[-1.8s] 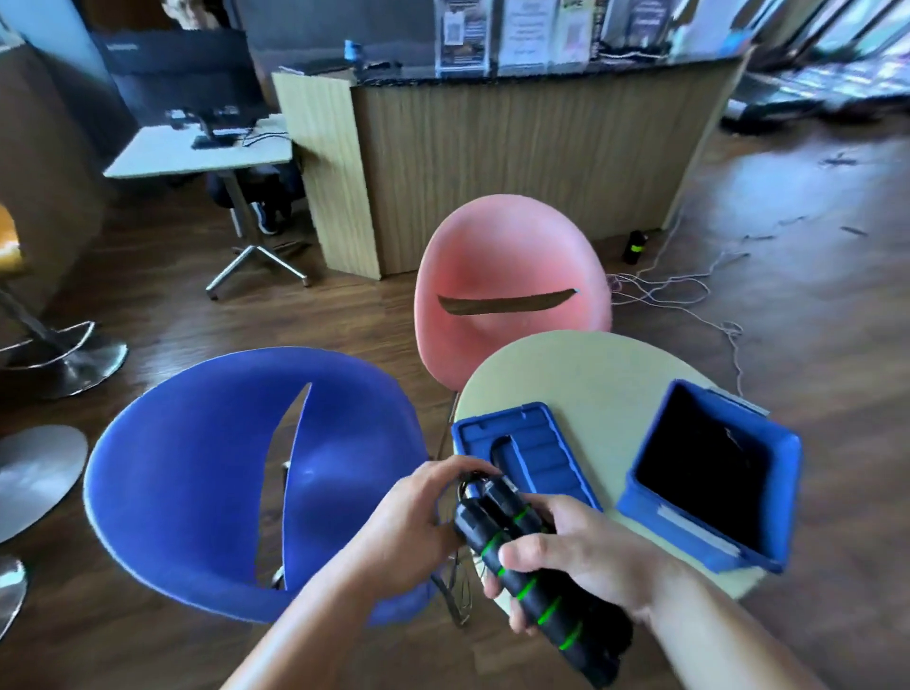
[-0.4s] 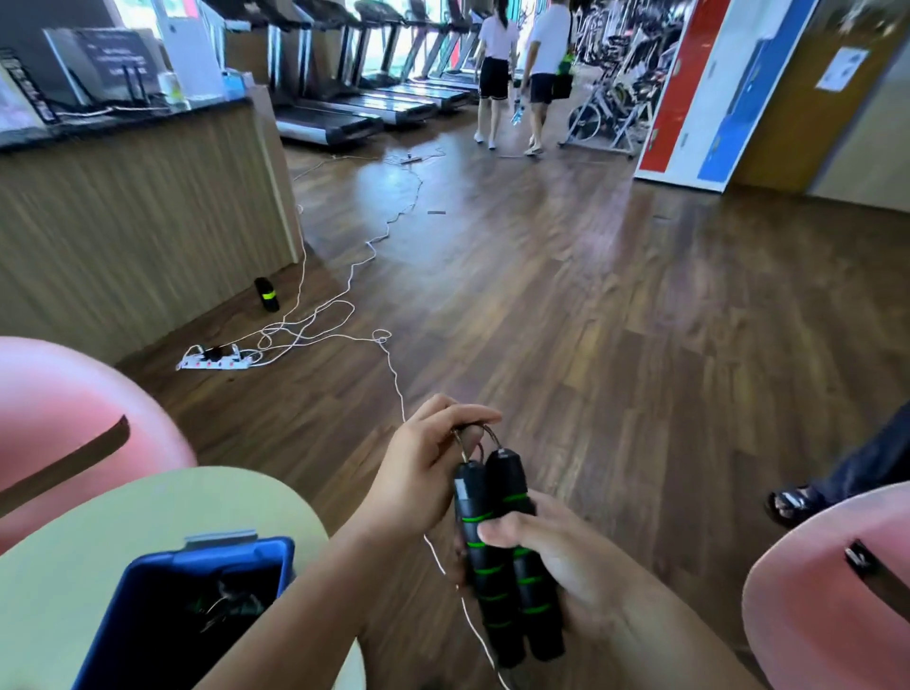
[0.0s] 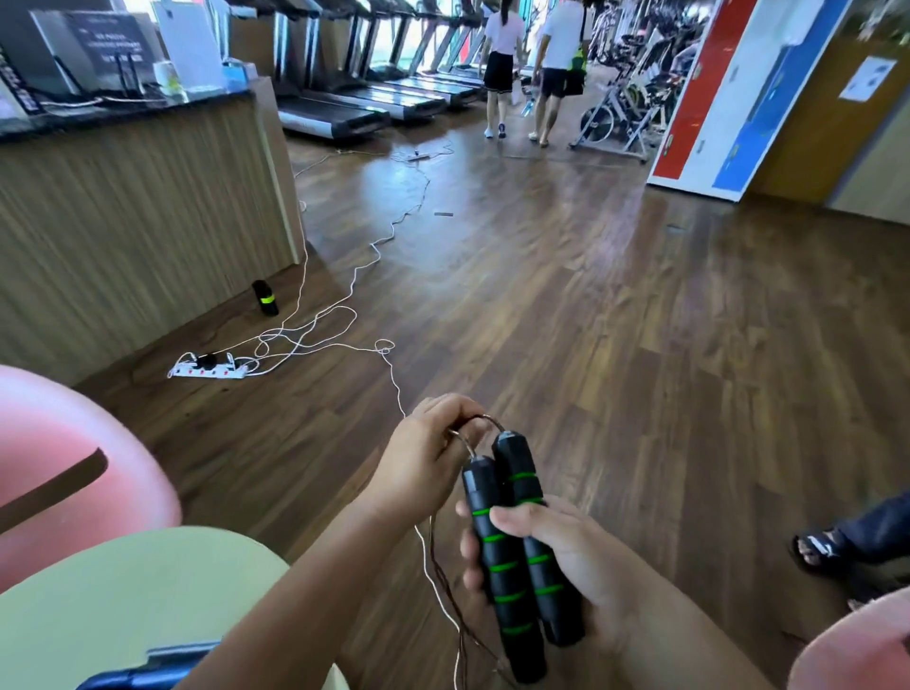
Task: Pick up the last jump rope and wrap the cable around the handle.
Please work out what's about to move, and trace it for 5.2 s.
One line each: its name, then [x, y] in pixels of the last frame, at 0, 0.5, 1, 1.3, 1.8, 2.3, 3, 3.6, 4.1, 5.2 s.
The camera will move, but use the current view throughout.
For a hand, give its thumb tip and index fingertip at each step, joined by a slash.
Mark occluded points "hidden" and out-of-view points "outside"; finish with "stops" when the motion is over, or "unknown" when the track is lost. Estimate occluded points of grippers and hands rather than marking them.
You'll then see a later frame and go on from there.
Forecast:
black and green jump rope: [520, 555] [474, 397] [389, 355] [297, 360] [227, 372] [232, 341] [248, 359] [274, 415] [216, 372] [161, 334]
left hand: [480, 421]/[485, 428] [418, 339]/[419, 340] [326, 322]/[333, 322] [224, 332]/[239, 318] [135, 366]/[144, 361] [156, 375]/[164, 380] [190, 355]/[184, 388] [205, 438]/[201, 440] [180, 423]/[188, 405] [202, 354]/[218, 360]
right hand: [485, 524]/[453, 526] [455, 339]/[424, 372] [369, 329]/[338, 347] [274, 348]/[251, 365] [194, 366]/[179, 396] [214, 328]/[214, 359] [207, 359]/[199, 395] [228, 423]/[211, 457] [225, 386]/[181, 403] [100, 324]/[80, 352]

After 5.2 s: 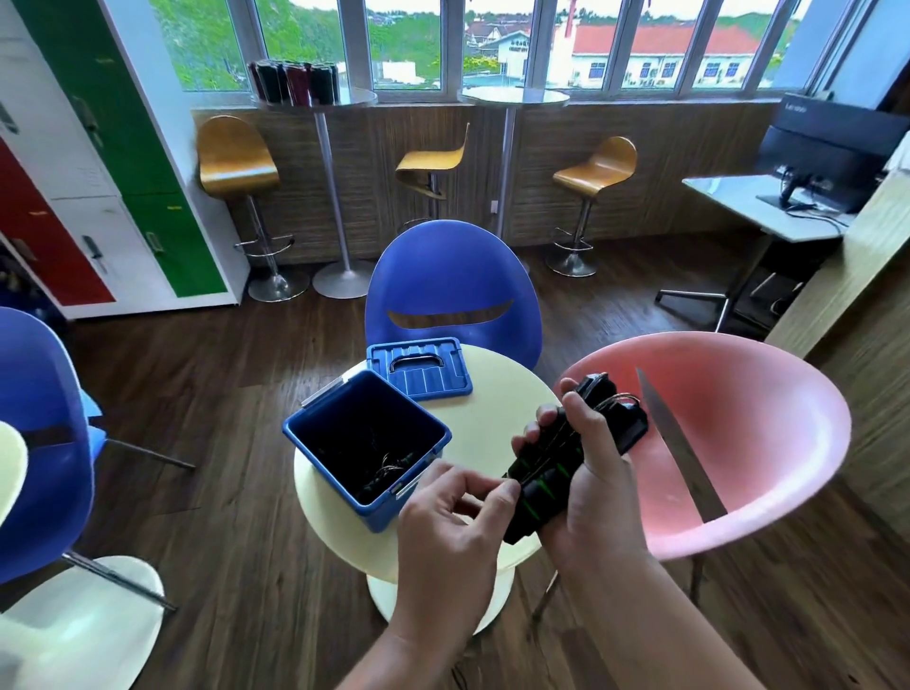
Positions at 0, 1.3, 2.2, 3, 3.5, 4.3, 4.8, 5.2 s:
black and green jump rope: [562, 458] [501, 438] [456, 481] [491, 547] [462, 467] [482, 473] [457, 543] [459, 450]
left hand: [513, 484]/[509, 504] [468, 391]/[465, 431] [446, 424]/[435, 456] [488, 477]/[457, 500] [438, 415]/[427, 448] [454, 417]/[445, 448] [456, 468]/[431, 486] [441, 396]/[428, 431]
right hand: [559, 398]/[556, 394] [480, 549]/[493, 565] [465, 465]/[473, 509] [501, 467]/[517, 498] [456, 497]/[447, 515] [481, 526]/[485, 531] [474, 486]/[503, 502] [459, 478]/[440, 513]

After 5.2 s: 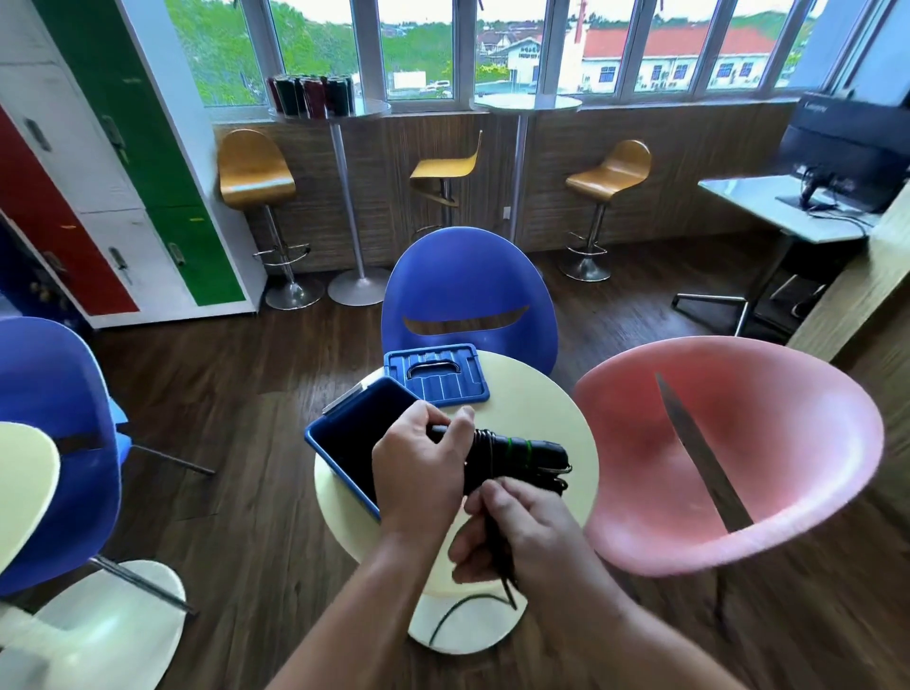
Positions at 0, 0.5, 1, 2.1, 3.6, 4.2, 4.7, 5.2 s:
black and green jump rope: [486, 458] [483, 437] [504, 421] [485, 289] [484, 427] [465, 408] [496, 450] [484, 493]
left hand: [467, 403]/[454, 439] [450, 382]/[446, 421] [503, 342]/[471, 366] [450, 221]/[436, 258] [473, 349]/[446, 374] [424, 372]/[427, 399] [486, 415]/[497, 405] [499, 440]/[507, 435]
right hand: [487, 486]/[468, 521] [487, 499]/[489, 535] [527, 388]/[559, 387] [539, 381]/[570, 415] [515, 364]/[545, 388] [497, 445]/[481, 457] [553, 429]/[533, 474] [539, 479]/[529, 469]

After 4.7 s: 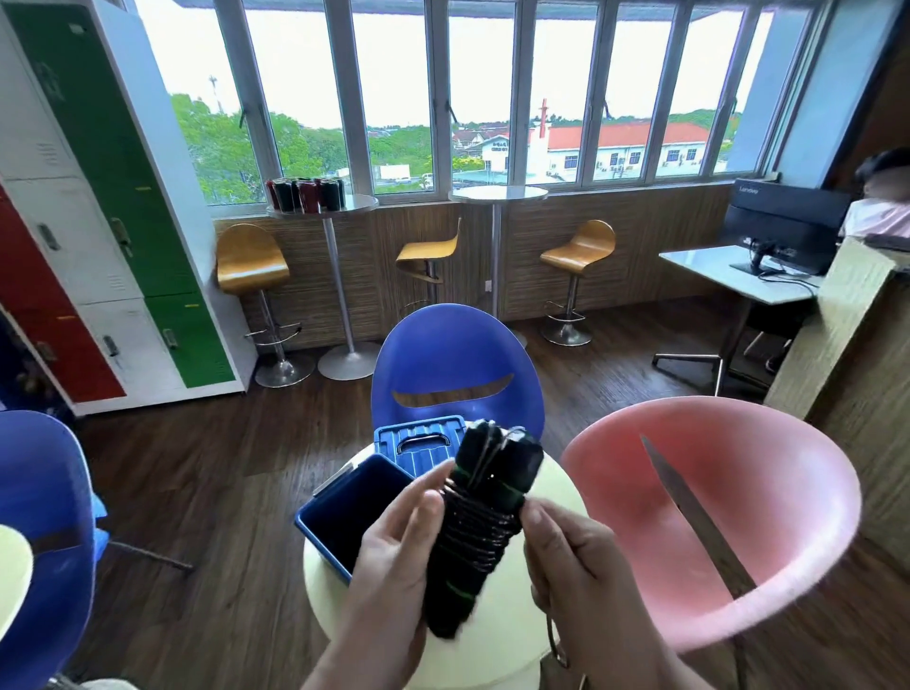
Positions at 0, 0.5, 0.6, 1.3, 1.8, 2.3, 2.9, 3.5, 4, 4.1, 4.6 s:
black and green jump rope: [476, 526] [467, 568] [465, 572] [487, 599] [459, 541] [462, 571] [458, 571] [474, 576] [510, 589] [525, 584] [531, 574]
left hand: [463, 495]/[477, 483] [476, 517]/[487, 511] [479, 532]/[490, 518] [501, 542]/[496, 564] [447, 497]/[447, 512] [475, 511]/[470, 515] [455, 512]/[467, 521] [451, 526]/[515, 541] [467, 548]/[481, 543] [447, 542]/[468, 528] [520, 594]/[503, 535]
right hand: [526, 503]/[510, 547] [515, 552]/[507, 543] [533, 571]/[524, 561] [516, 498]/[557, 493] [465, 524]/[488, 566] [467, 578]/[511, 589] [495, 588]/[503, 543] [501, 534]/[469, 542] [513, 550]/[476, 568] [527, 551]/[489, 568] [525, 559]/[519, 535]

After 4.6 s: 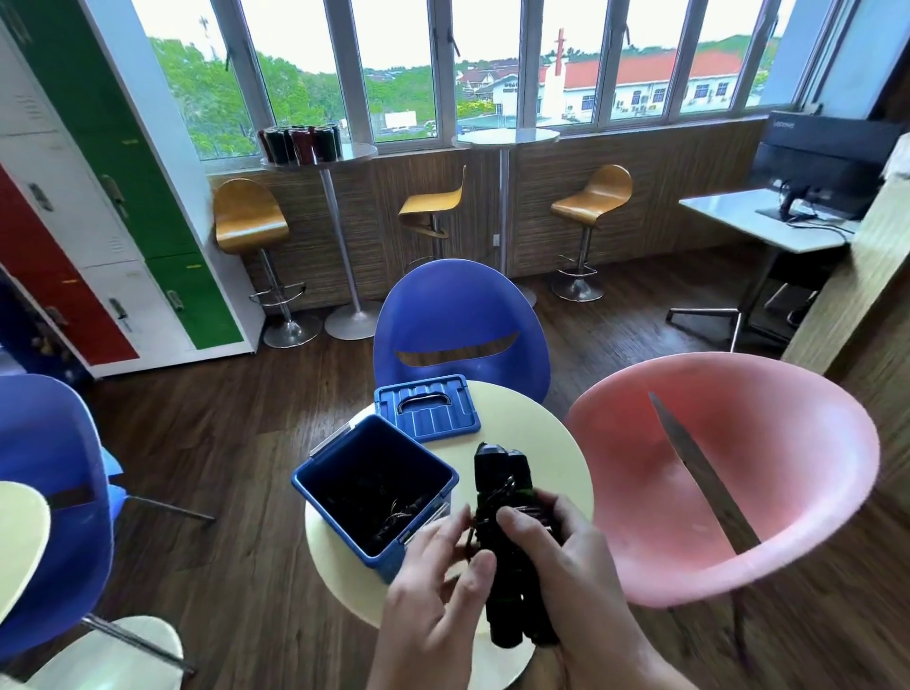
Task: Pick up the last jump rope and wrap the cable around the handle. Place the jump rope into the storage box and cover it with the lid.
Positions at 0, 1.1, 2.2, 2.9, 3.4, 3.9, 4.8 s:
black and green jump rope: [509, 548] [466, 568] [375, 481] [374, 493] [371, 487] [378, 497] [378, 497]
left hand: [496, 569]/[485, 504] [463, 583]/[451, 548] [371, 471]/[361, 465] [370, 478]/[342, 486] [366, 474]/[338, 470] [364, 429]/[360, 416] [398, 409]/[386, 412]
right hand: [505, 531]/[503, 503] [486, 556]/[462, 529] [377, 469]/[364, 471] [374, 482]/[378, 471] [369, 470]/[376, 453] [399, 415]/[405, 402] [448, 407]/[464, 397]

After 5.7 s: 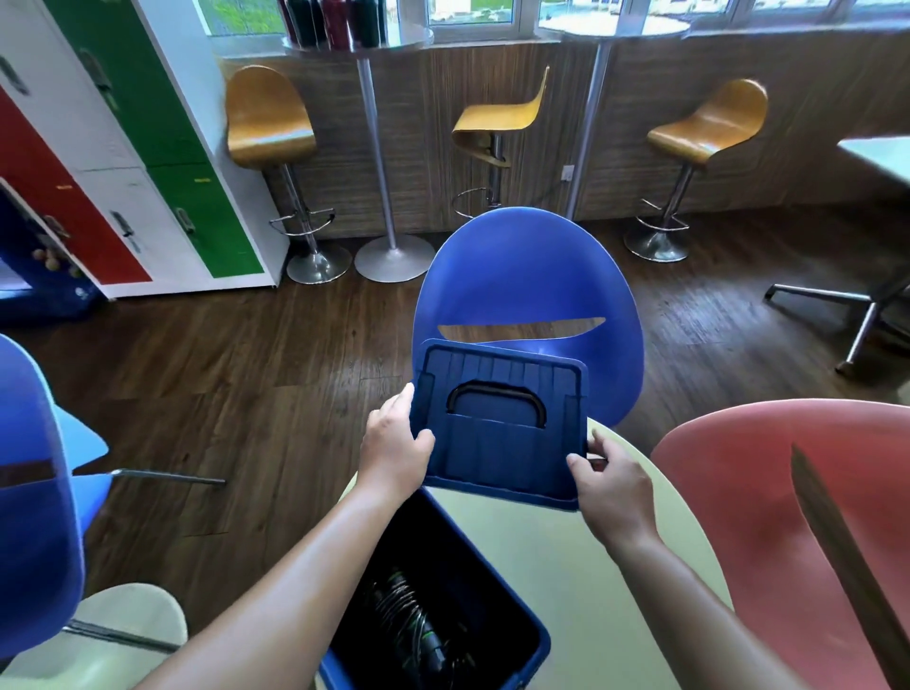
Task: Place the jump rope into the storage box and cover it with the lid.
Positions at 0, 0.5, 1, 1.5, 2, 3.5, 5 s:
blue lid with black handle: [498, 424] [444, 538] [419, 644] [419, 645] [399, 653] [473, 608] [550, 560]
blue storage box with grey latches: [434, 605] [434, 605] [434, 605] [434, 605] [436, 645] [479, 615] [555, 570]
left hand: [421, 431]/[405, 385] [346, 526]/[345, 464] [338, 553]/[358, 499] [343, 563]/[338, 513] [346, 665]/[280, 596] [386, 560]/[386, 575] [456, 567]/[444, 556]
right hand: [575, 459]/[571, 450] [534, 610]/[535, 577] outside [506, 674]/[513, 625] outside/[459, 552] [593, 614]/[580, 618] [474, 621]/[470, 538]

